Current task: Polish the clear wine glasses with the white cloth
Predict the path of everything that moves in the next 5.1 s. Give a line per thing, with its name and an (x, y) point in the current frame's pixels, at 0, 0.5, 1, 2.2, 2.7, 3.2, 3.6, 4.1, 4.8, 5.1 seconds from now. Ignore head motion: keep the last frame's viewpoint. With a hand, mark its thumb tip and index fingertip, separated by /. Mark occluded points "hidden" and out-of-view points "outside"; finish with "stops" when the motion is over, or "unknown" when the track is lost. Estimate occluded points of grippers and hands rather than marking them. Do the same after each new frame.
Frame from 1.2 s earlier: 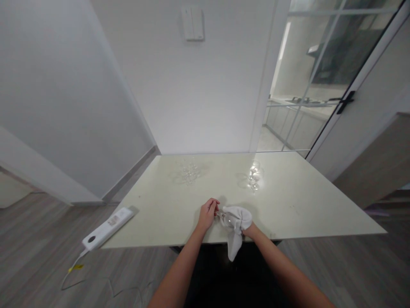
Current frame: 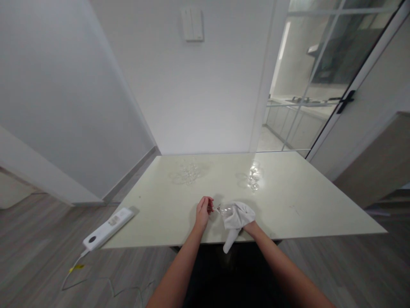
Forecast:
white cloth: (238, 219) (240, 218) (242, 216) hidden hidden hidden hidden (241, 226) stops
clear wine glass: (225, 210) (226, 206) (237, 206) (239, 212) stops
left hand: (209, 198)/(213, 202) (213, 200)/(216, 206) (230, 205)/(228, 202) (251, 219)/(248, 204) (251, 215)/(241, 198) (247, 219)/(242, 201) (247, 217)/(239, 199) (244, 214)/(238, 201) stops

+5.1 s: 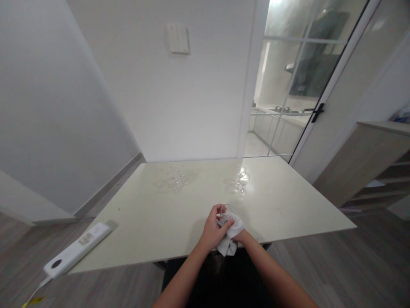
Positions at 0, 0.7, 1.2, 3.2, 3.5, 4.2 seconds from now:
clear wine glass: (224, 218) (224, 218) (224, 218) (246, 191) (245, 192) (244, 194)
left hand: (231, 221)/(226, 208) (231, 224)/(225, 207) (231, 224)/(225, 206) (252, 198)/(244, 185) (252, 200)/(242, 187) (247, 213)/(243, 206)

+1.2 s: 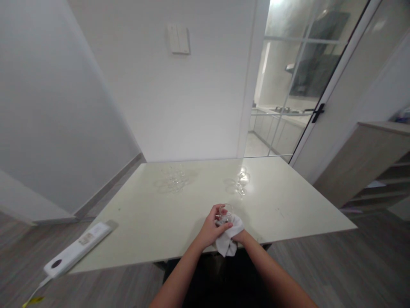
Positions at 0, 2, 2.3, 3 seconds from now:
clear wine glass: (224, 218) (246, 191) (245, 192) (244, 194)
left hand: (231, 224)/(225, 206) (252, 198)/(244, 186) (252, 200)/(242, 188) (247, 214)/(243, 206)

